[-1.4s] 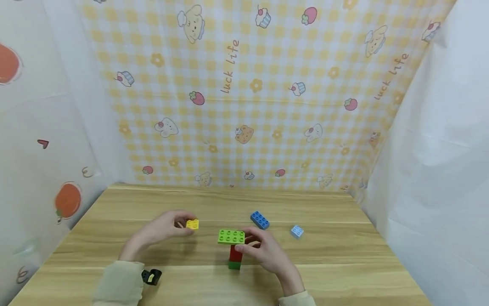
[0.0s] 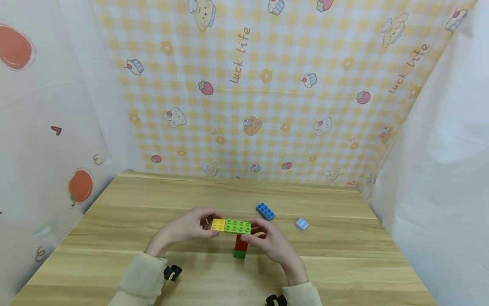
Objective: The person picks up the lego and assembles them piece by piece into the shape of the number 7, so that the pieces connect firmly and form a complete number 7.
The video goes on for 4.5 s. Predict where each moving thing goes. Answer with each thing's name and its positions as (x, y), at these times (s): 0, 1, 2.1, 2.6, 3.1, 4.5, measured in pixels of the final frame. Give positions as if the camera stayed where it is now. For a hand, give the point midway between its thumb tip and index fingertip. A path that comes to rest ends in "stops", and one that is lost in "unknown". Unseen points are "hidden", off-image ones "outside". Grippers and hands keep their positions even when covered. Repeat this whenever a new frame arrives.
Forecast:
right hand: (238, 232) (239, 231) (240, 231) (240, 231) (244, 229) (266, 209)

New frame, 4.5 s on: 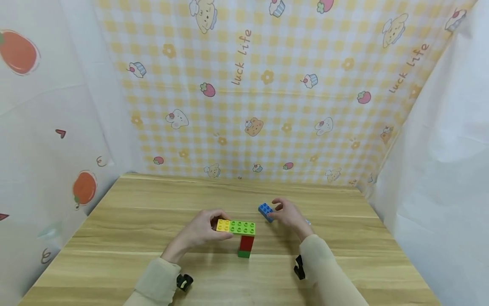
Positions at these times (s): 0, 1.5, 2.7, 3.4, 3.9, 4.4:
long blue lego brick: (267, 212) (263, 198) (241, 213) (233, 221) stops
right hand: (268, 209) (262, 202) (240, 217) (232, 224) stops

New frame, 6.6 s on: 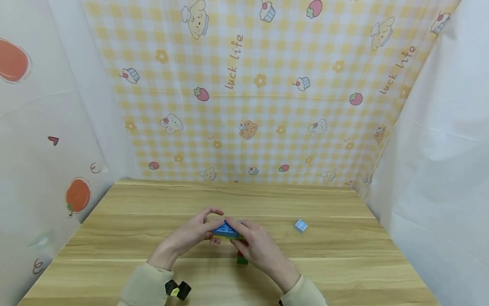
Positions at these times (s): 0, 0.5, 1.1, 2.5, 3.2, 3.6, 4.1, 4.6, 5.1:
red and green lego tower with lime top plate: (241, 253) (242, 253) (243, 252) (244, 249) (246, 247) stops
left hand: (220, 220) (216, 223) (218, 224) (221, 233) stops
right hand: (225, 233) (225, 233) (225, 233) (233, 230) (291, 208) (307, 216) (308, 225) (299, 230) (297, 232)

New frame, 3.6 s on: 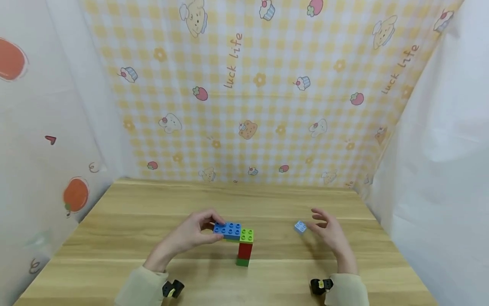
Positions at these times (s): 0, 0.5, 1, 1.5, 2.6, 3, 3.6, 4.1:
small light blue lego brick: (300, 227) (300, 227) (300, 228) (298, 228) (292, 214) (281, 215) (260, 224) (250, 229)
right hand: (307, 217) (308, 227) (299, 231) (297, 233) (289, 214) (278, 215) (256, 224) (247, 230)

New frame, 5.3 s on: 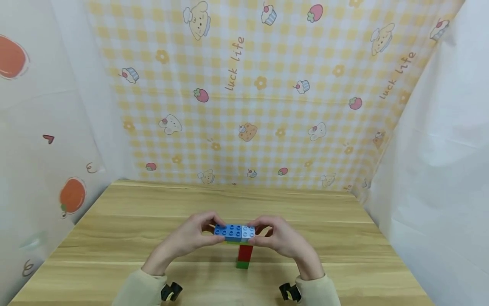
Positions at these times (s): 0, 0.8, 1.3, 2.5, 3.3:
small yellow lego plate: hidden hidden hidden (227, 220) (230, 198)
red and green lego tower with lime top plate: (244, 251) (242, 248) (243, 247) (249, 236) (249, 216)
long blue lego brick: (228, 232) (226, 230) (227, 228) (232, 212) (235, 193)
small light blue lego brick: (248, 233) (246, 230) (246, 227) (250, 212) (250, 194)
left hand: (221, 236) (217, 233) (217, 232) (219, 213) (223, 194)
right hand: (244, 238) (242, 235) (243, 241) (249, 229) (248, 208)

